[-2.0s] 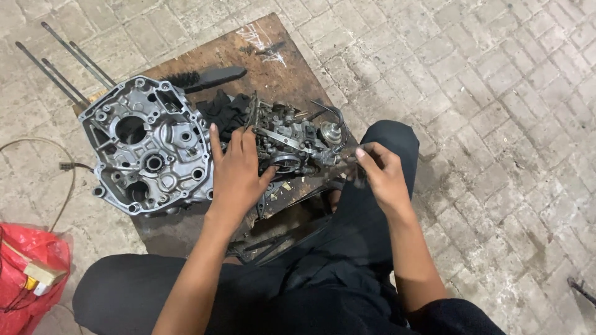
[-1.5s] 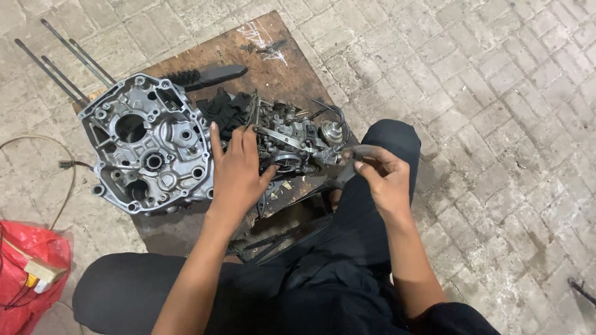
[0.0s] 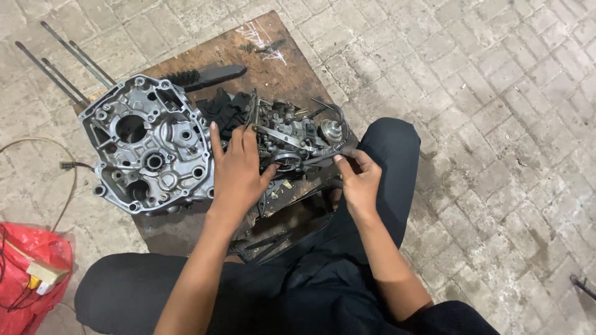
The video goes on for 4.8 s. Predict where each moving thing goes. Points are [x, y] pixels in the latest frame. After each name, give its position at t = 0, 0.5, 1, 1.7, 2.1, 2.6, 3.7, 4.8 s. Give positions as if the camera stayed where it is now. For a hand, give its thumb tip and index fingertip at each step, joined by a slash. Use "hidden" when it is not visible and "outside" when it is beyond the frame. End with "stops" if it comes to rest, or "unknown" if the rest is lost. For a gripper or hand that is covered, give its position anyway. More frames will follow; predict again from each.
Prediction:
short dark rubber hose: [328, 157] [327, 152] [328, 148] [331, 139] [332, 133] [337, 145] [332, 147] [332, 140]
right hand: [338, 159]/[341, 152] [340, 149]/[343, 146] [338, 145]/[340, 147] [336, 139]/[344, 148] [337, 134]/[341, 138] [344, 150]/[339, 136] [342, 153]/[338, 143] [338, 149]/[332, 138]

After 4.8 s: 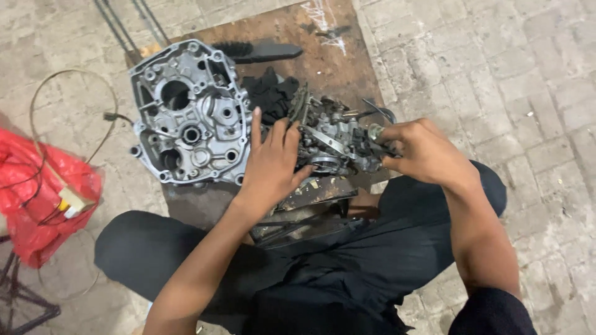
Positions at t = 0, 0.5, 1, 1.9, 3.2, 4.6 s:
short dark rubber hose: [380, 149] [384, 145] [386, 134] [390, 148] [388, 147] [393, 151]
right hand: [384, 161]/[381, 147] [391, 151]/[390, 137] [388, 149]/[393, 141] [386, 150]/[404, 160] [387, 151]/[403, 151] [393, 154]/[404, 165]

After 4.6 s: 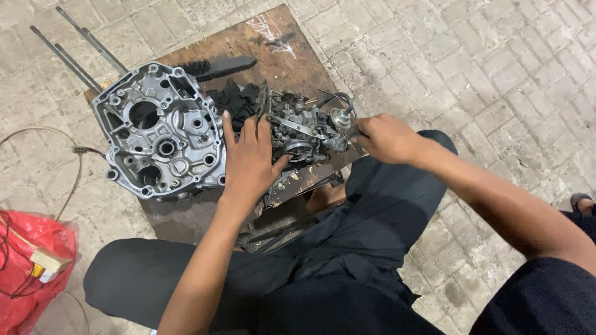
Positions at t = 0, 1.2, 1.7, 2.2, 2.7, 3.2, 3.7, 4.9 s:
right hand: [355, 135]/[368, 143] [361, 139]/[375, 143] [352, 138]/[358, 148] [358, 138]/[380, 145] [348, 136]/[350, 146] [363, 136]/[364, 144] [356, 138]/[359, 147] [358, 133]/[362, 137]

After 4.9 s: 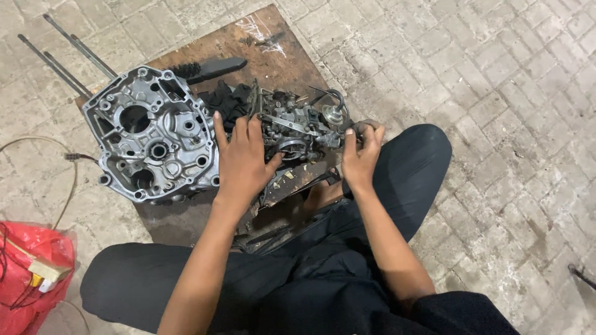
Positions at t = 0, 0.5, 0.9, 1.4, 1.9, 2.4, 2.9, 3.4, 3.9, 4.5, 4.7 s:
right hand: [350, 128]/[354, 132] [347, 133]/[350, 131] [350, 127]/[352, 127] [348, 126]/[349, 126] [347, 128]/[349, 133] [345, 132]/[345, 141] [343, 131]/[346, 142] [345, 132]/[346, 143] [343, 134]/[347, 136] stops

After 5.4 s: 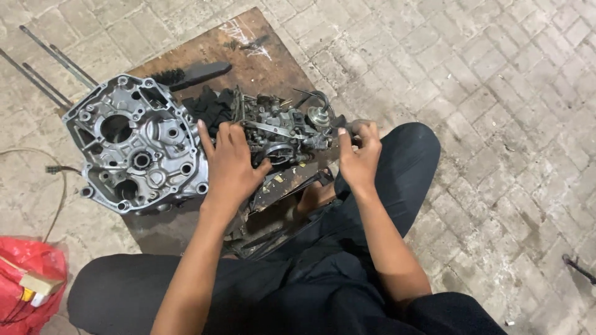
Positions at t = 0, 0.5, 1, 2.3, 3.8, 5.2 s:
short dark rubber hose: [345, 128] [344, 127] [341, 130] [330, 126] hidden hidden
left hand: [263, 161]/[243, 130] [263, 161]/[244, 134] [262, 161]/[244, 133] [265, 164]/[247, 136] [267, 168]/[247, 133] [270, 173]/[249, 144]
right hand: [345, 129]/[346, 133] [341, 128]/[344, 132] [337, 135]/[338, 135] [329, 131]/[330, 135] [295, 135]/[284, 130] [268, 173]/[285, 139]

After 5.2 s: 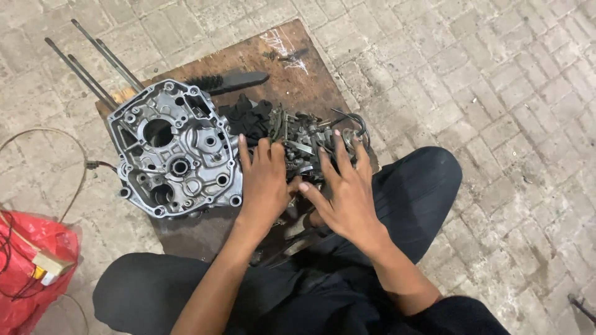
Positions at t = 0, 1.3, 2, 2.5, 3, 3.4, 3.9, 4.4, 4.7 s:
right hand: [301, 185]/[320, 152] [298, 170]/[310, 138] [318, 165]/[304, 139] [317, 165]/[302, 136] [326, 174]/[315, 147] [323, 182]/[311, 151] [331, 176]/[314, 150] [322, 165]/[309, 143] [330, 185]/[320, 151]

